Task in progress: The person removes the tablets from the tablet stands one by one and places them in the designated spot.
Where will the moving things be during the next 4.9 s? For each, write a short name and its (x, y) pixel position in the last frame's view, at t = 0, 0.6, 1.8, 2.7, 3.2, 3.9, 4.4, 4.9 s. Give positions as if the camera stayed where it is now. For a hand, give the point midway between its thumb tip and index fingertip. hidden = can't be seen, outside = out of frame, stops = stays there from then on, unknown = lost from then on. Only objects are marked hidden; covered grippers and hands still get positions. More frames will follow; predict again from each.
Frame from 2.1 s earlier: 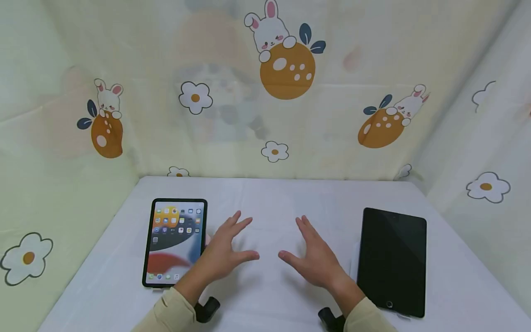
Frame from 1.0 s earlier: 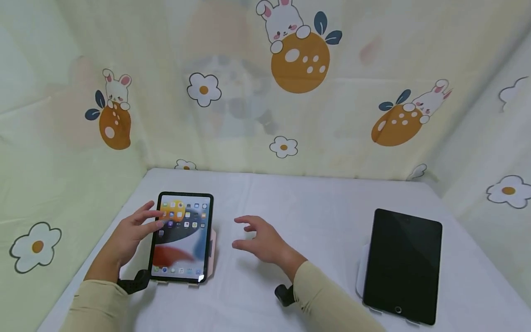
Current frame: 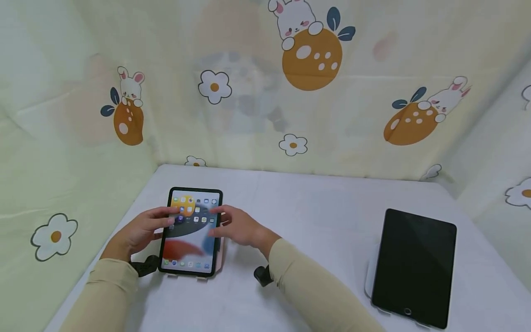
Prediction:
small tablet with lit screen: (191, 231) (196, 219) (277, 239) (273, 234) (272, 231) (265, 228) stops
left hand: (190, 213) (195, 201) (272, 217) (268, 213) (271, 210) (269, 208) stops
right hand: (219, 220) (229, 203) (312, 220) (306, 217) (305, 216) (295, 218) stops

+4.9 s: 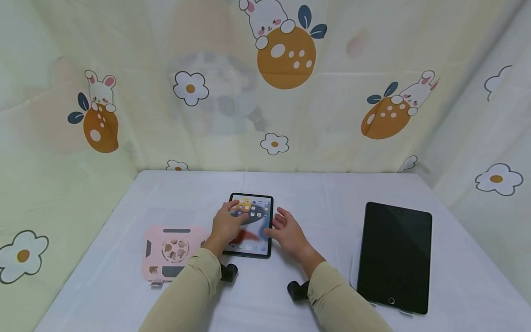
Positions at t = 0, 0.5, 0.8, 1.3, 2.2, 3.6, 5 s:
large black tablet with dark screen: (395, 257) (395, 257) (395, 257) (395, 257) (397, 257) (332, 219) (301, 224)
left hand: (251, 206) (254, 205) (276, 194) (346, 211) (382, 233) (317, 196) (291, 203)
right hand: (279, 216) (279, 218) (298, 208) (437, 215) (420, 236) (366, 198) (331, 205)

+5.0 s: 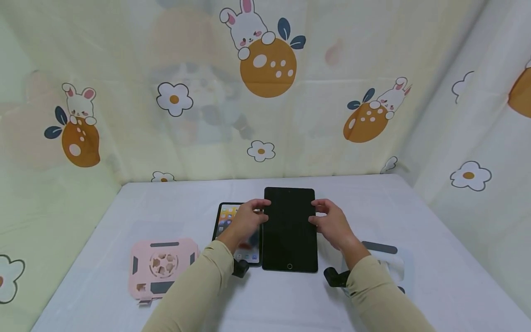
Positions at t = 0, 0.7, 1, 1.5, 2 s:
right hand: (318, 208) (314, 210) (311, 212) (311, 216) (311, 217)

